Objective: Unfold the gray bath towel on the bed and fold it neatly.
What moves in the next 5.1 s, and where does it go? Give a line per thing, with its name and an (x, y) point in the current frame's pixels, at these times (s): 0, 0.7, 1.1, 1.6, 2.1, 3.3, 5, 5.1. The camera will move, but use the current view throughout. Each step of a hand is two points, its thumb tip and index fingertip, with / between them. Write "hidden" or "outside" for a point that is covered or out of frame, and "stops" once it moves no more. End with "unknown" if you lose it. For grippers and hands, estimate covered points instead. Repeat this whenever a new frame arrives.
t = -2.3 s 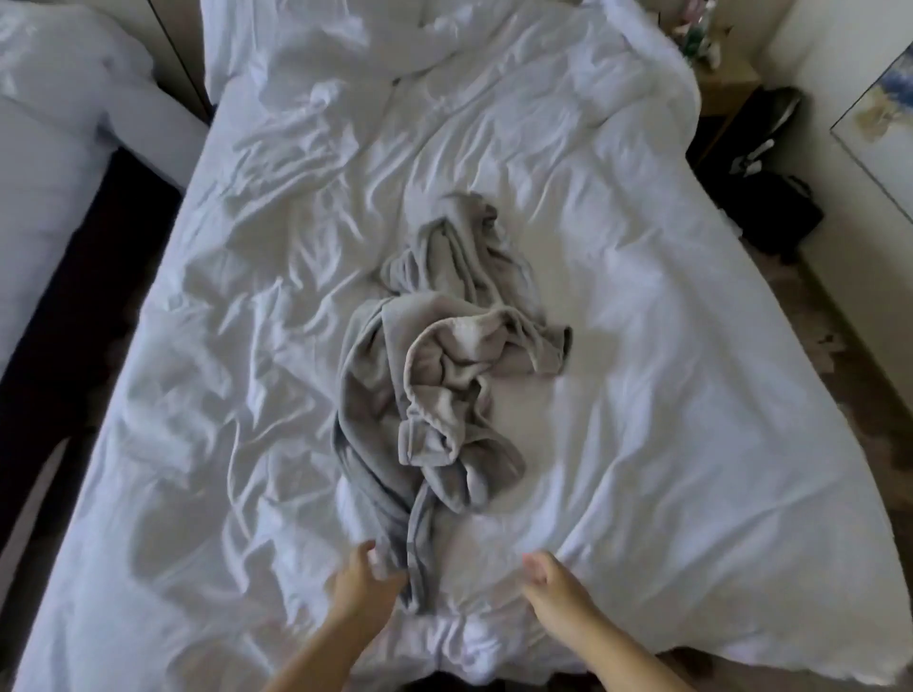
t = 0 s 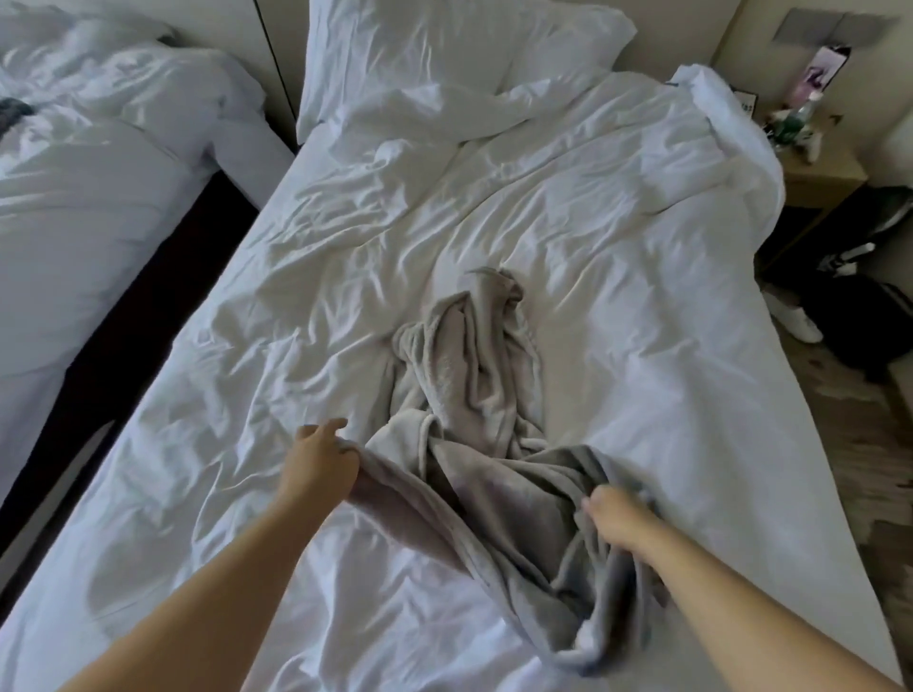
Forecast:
gray bath towel: (492, 471) (471, 464) (455, 554) outside outside (465, 381) (472, 278) (474, 279)
left hand: (338, 448)/(342, 415) (436, 491)/(423, 503) (414, 639)/(399, 634) outside outside (354, 490)/(347, 490) (429, 373)/(465, 438) (454, 351)/(483, 420)
right hand: (585, 504)/(595, 529) (468, 515)/(483, 514) (448, 660)/(472, 661) outside unknown

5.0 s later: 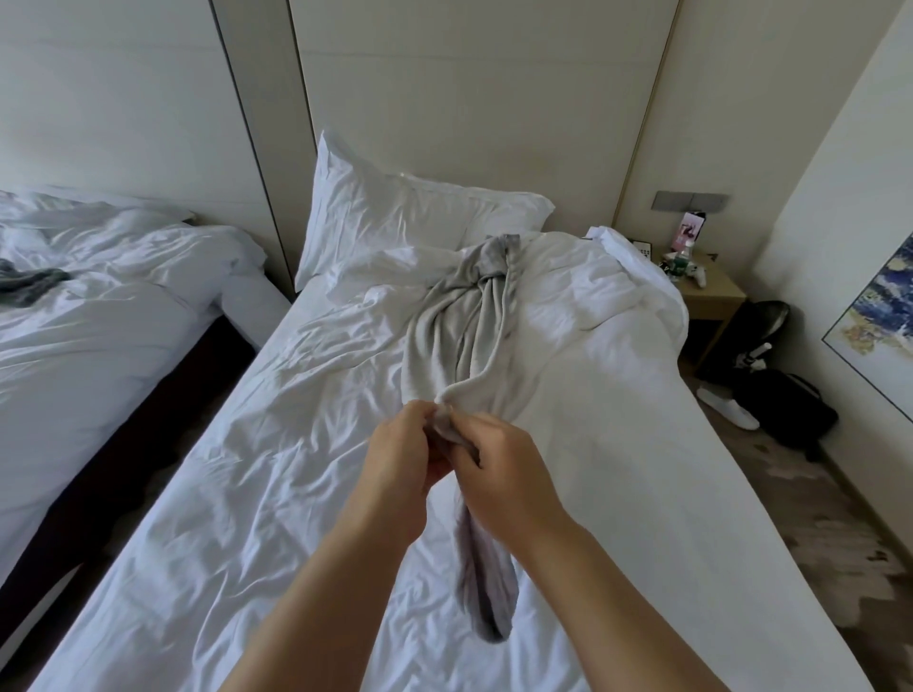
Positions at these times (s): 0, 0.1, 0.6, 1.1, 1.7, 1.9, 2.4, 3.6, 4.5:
gray bath towel: (459, 364) (460, 364) (460, 373) (440, 443) (472, 370) (460, 467) (458, 522) (463, 418) (529, 393)
left hand: (442, 410)/(467, 433) (456, 394)/(475, 434) (419, 361)/(457, 386) (216, 572)/(217, 553) (261, 420)/(263, 436) (274, 593)/(259, 630) outside (354, 309)/(353, 308) (328, 467)/(321, 480)
right hand: (447, 419)/(427, 433) (449, 427)/(423, 423) (472, 451)/(474, 432) (620, 542)/(621, 539) (699, 383)/(672, 354) (656, 612)/(634, 600) (635, 641)/(624, 656) (626, 284)/(613, 281) (718, 544)/(706, 549)

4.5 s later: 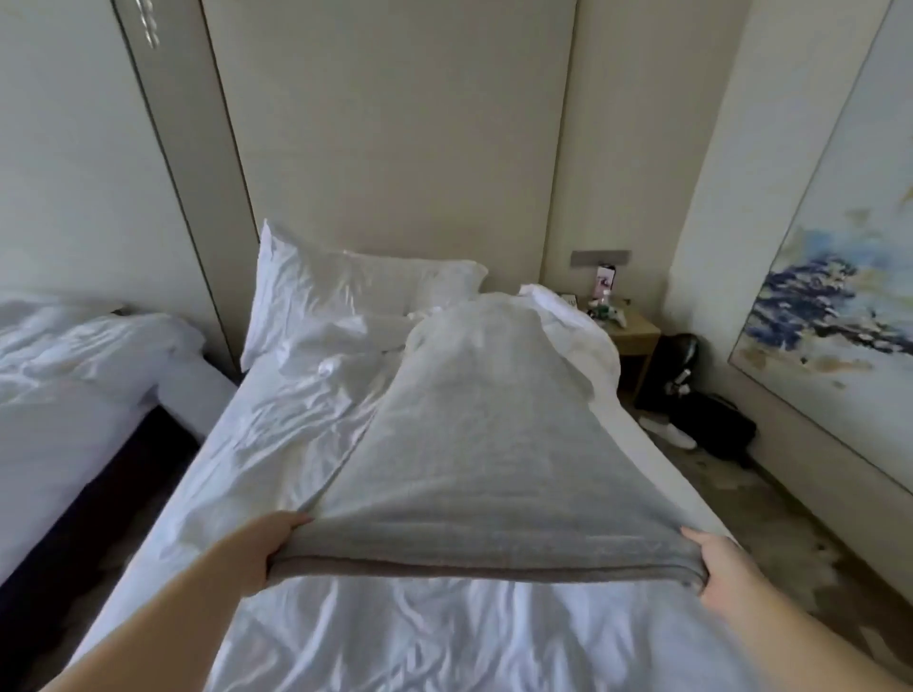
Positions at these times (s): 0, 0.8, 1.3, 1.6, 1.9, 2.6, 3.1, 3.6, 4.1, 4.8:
gray bath towel: (492, 435) (487, 600) outside outside (505, 670) (505, 670) (522, 631) (510, 611) (516, 658) (506, 677)
left hand: (315, 526)/(309, 541) outside outside outside outside outside outside outside outside (321, 688)/outside
right hand: (677, 532)/(669, 539) outside outside outside outside outside outside outside outside outside

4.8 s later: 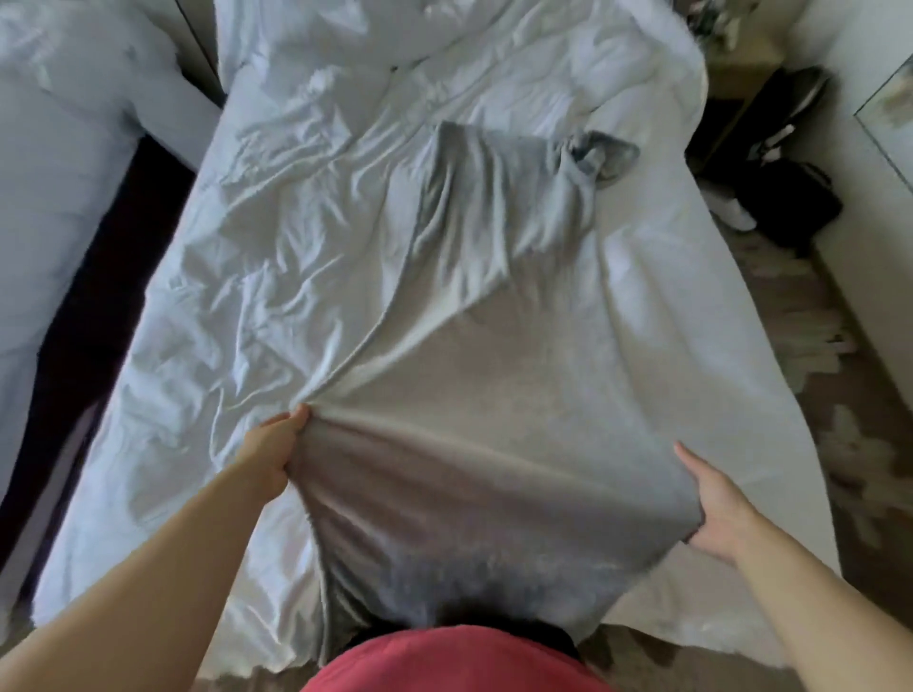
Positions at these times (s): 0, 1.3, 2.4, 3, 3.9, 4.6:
gray bath towel: (492, 414) (507, 386) (492, 377) (502, 433) (529, 406) (532, 417)
left hand: (313, 406)/(314, 415) (331, 344)/(342, 357) (334, 353)/(334, 352) (389, 435)/(398, 413) (490, 356)/(495, 362) (470, 332)/(457, 361)
right hand: (664, 453)/(636, 467) (709, 377)/(688, 387) (629, 377)/(620, 388) (592, 442)/(597, 449) (486, 381)/(475, 399) (644, 396)/(637, 412)

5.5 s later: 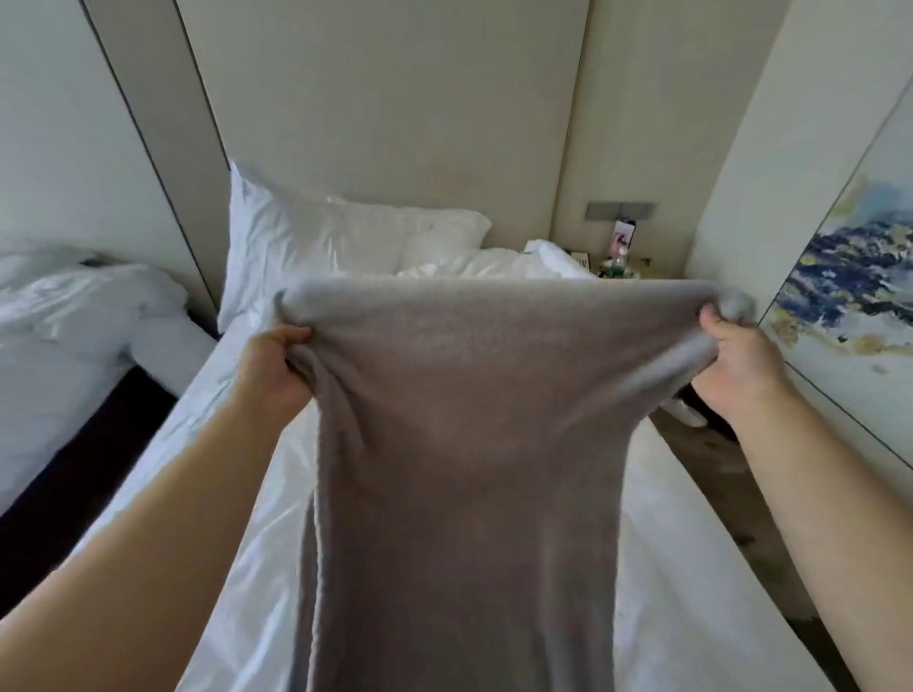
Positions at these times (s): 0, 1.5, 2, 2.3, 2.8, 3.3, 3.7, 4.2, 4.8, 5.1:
gray bath towel: (478, 457) outside (510, 681) (485, 660) (422, 686) (363, 691) outside outside outside outside
left hand: (314, 340)/(316, 327) (415, 630)/(423, 632) (472, 542)/(463, 526) (424, 542)/(436, 521) (427, 497)/(438, 520) (314, 419)/(359, 421) (400, 573)/(447, 485) (302, 422)/(294, 465) (307, 417)/(342, 469) (306, 393)/(364, 445)
right hand: (696, 302)/(685, 309) (560, 669)/(570, 689) (493, 534)/(499, 550) (505, 552)/(504, 549) (424, 510)/(404, 516) (428, 440)/(369, 460) (430, 446)/(412, 464) (413, 402)/(385, 443) (302, 474)/(283, 408) (323, 486)/(319, 404)

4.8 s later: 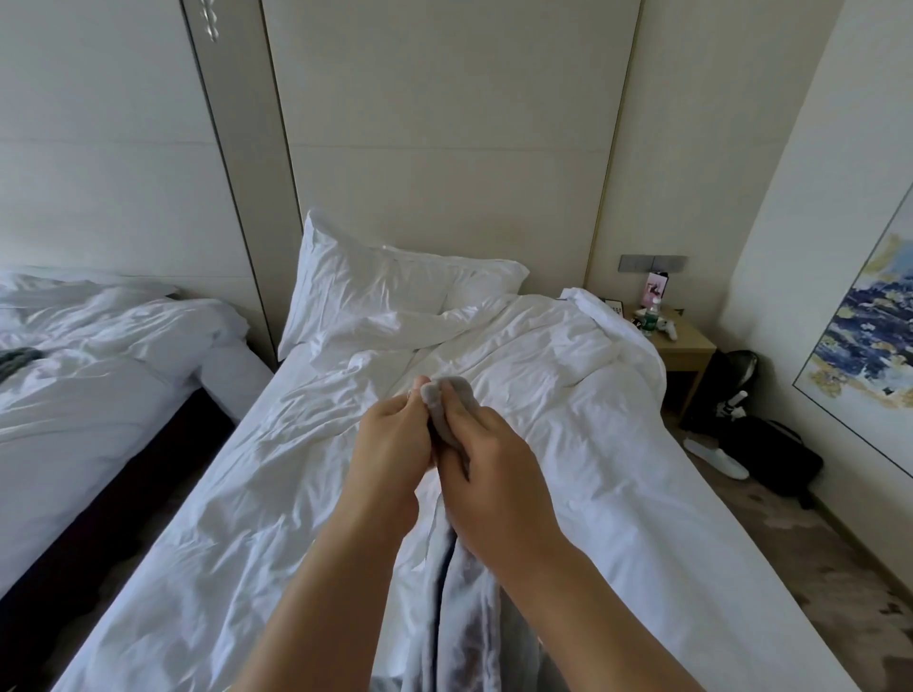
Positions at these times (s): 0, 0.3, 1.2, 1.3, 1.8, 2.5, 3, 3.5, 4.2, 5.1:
gray bath towel: (464, 599) (462, 602) (419, 378) (396, 349) (446, 235) (565, 144) (494, 429) outside (489, 447) (488, 500)
left hand: (431, 387)/(465, 420) (435, 367)/(479, 405) (351, 109)/(364, 134) (310, 44)/(330, 71) outside/(238, 13) outside (338, 283)/(340, 308) outside (421, 392)/(420, 401) (416, 519)/(410, 542)
right hand: (438, 420)/(425, 373) (444, 437)/(442, 376) (461, 398)/(449, 389) (484, 403)/(483, 399) (666, 171)/(680, 191) outside (671, 382)/(676, 390) outside (556, 394)/(561, 405) (559, 533)/(567, 554)

